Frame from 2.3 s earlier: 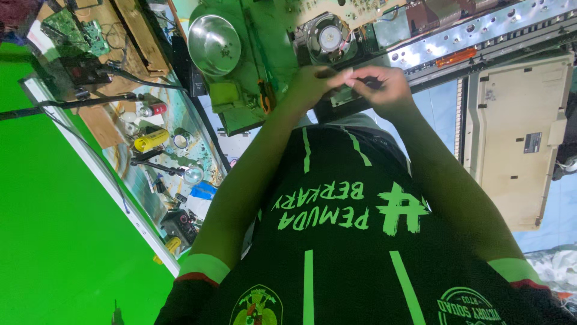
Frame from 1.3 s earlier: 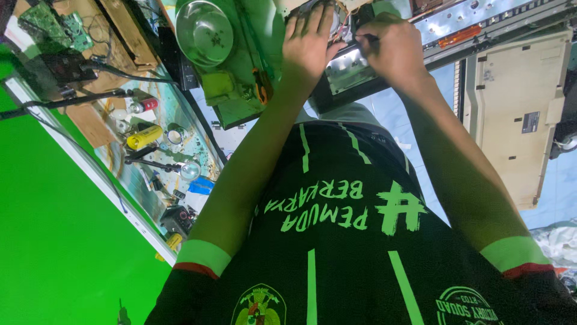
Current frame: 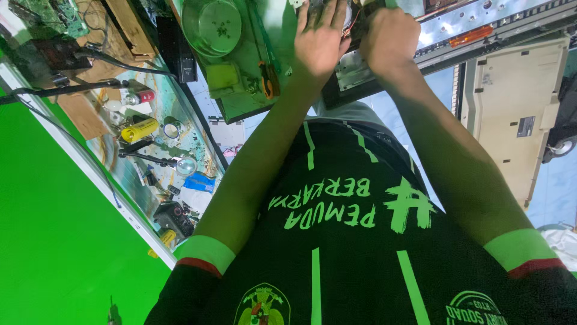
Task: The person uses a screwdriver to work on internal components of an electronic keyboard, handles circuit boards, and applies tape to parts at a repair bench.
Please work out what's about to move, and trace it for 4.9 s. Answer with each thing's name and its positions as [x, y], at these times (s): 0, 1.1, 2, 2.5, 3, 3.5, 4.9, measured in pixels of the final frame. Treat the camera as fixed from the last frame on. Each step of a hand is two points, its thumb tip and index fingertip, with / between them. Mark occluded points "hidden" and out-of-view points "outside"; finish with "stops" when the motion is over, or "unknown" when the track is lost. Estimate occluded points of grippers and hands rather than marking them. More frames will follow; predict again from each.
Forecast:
orange-handled screwdriver: [478, 34] [478, 34] [478, 34] [478, 34] [482, 31] [488, 25] [505, 17]
left hand: [348, 41]/outside [352, 39]/outside [343, 44]/[338, 3] [381, 71]/[379, 60] [403, 54]/[401, 45] [384, 49]/[395, 28] [351, 34]/[347, 6]
right hand: [368, 31]/[375, 29] [361, 47]/[366, 28] [377, 69]/[379, 62] [407, 54]/[413, 50] [441, 40]/[436, 30] [492, 53]/[457, 25] [382, 28]/[385, 27]

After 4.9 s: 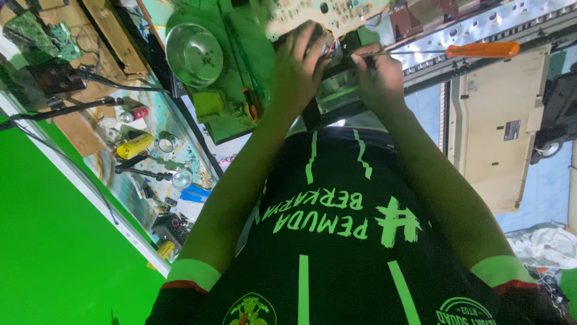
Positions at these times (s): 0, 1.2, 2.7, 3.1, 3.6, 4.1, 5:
orange-handled screwdriver: [462, 51] [435, 63] [350, 68] [326, 68] [283, 68] [279, 69] [274, 70]
left hand: [327, 63]/[321, 39] [329, 53]/[325, 34] [338, 78]/[343, 65] [311, 72]/[314, 62] [286, 78]/[276, 60] [282, 77]/[288, 74] [282, 79]/[271, 55]
right hand: [354, 58]/[357, 57] [348, 60]/[349, 57] [330, 69]/[323, 62] [328, 67]/[308, 63] [272, 83]/[272, 67] [264, 80]/[260, 61] [270, 79]/[255, 64]

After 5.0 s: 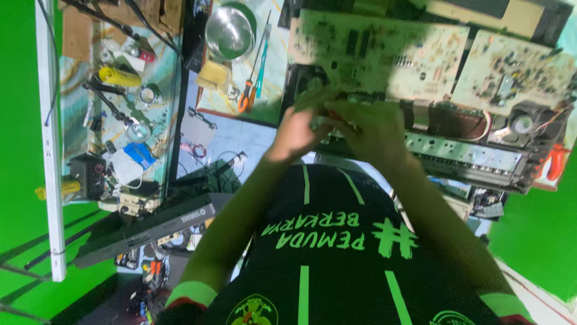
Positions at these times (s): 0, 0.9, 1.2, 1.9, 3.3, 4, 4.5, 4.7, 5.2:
orange-handled screwdriver: [332, 115] [322, 107] [331, 106] [332, 115] [336, 102] [329, 102] stops
left hand: [330, 125]/[334, 103] [323, 116]/[330, 107] [330, 112]/[335, 102] [326, 122]/[331, 114] [328, 111]/[333, 98] [320, 121]/[319, 110] [327, 110]/[329, 100] [322, 116]/[319, 105] [325, 111]/[328, 102]
right hand: [329, 119]/[328, 101] [325, 110]/[324, 94] [338, 108]/[331, 95] [326, 115]/[327, 102] [336, 106]/[336, 96] [319, 112]/[321, 103] [324, 103]/[325, 94] [320, 106]/[324, 99] [332, 106]/[327, 92]

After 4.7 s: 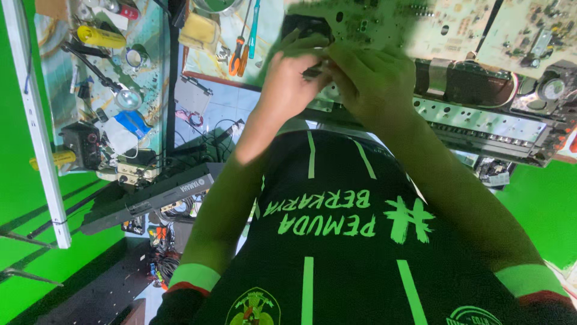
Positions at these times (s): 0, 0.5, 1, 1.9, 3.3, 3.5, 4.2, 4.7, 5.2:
orange-handled screwdriver: [334, 58] [338, 56] [338, 60] [288, 56] [322, 86] [329, 82] [280, 79] stops
left hand: [328, 76]/[326, 63] [332, 70]/[336, 59] [330, 71]/[335, 58] [292, 56]/[304, 46] [304, 87]/[303, 83] [270, 74]/[271, 65] [207, 19]/[212, 18] outside outside
right hand: [327, 63]/[332, 54] [342, 63]/[336, 45] [341, 66]/[338, 51] [354, 83]/[352, 68] [337, 97]/[340, 88] [317, 83]/[321, 75] [280, 39]/[286, 33] [238, 2]/[247, 5] outside

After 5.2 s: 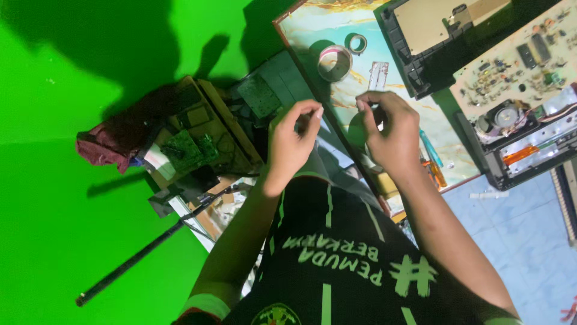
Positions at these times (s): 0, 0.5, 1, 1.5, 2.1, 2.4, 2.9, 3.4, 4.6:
large tape roll with pink core: [334, 63] [333, 87] [328, 100] [326, 95] [320, 81] [320, 81] [320, 81] [320, 81] hidden
left hand: [320, 113]/[317, 107] [316, 119]/[330, 70] [308, 118]/[330, 88] [318, 128]/[329, 73] [350, 140]/[352, 139] [372, 172]/[373, 170] [388, 191]/[390, 193] [420, 175]/[421, 177] [412, 138]/[432, 127]
right hand: [358, 104]/[361, 100] [335, 115]/[338, 114] [327, 122]/[330, 121] [321, 114]/[330, 109] [359, 146]/[362, 140] [389, 184]/[392, 178] [404, 209]/[408, 204] [433, 188]/[437, 183] [450, 138]/[441, 134]

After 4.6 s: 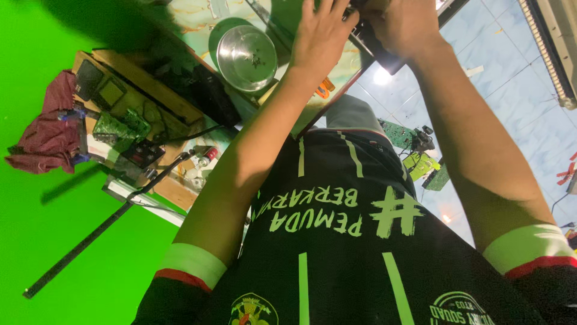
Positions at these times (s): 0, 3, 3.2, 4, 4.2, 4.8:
left hand: [336, 30]/[353, 8] [326, 19]/[333, 18] [332, 17]/[334, 15] [301, 39]/[306, 8] [300, 68]/[295, 78] [303, 81]/[300, 69]

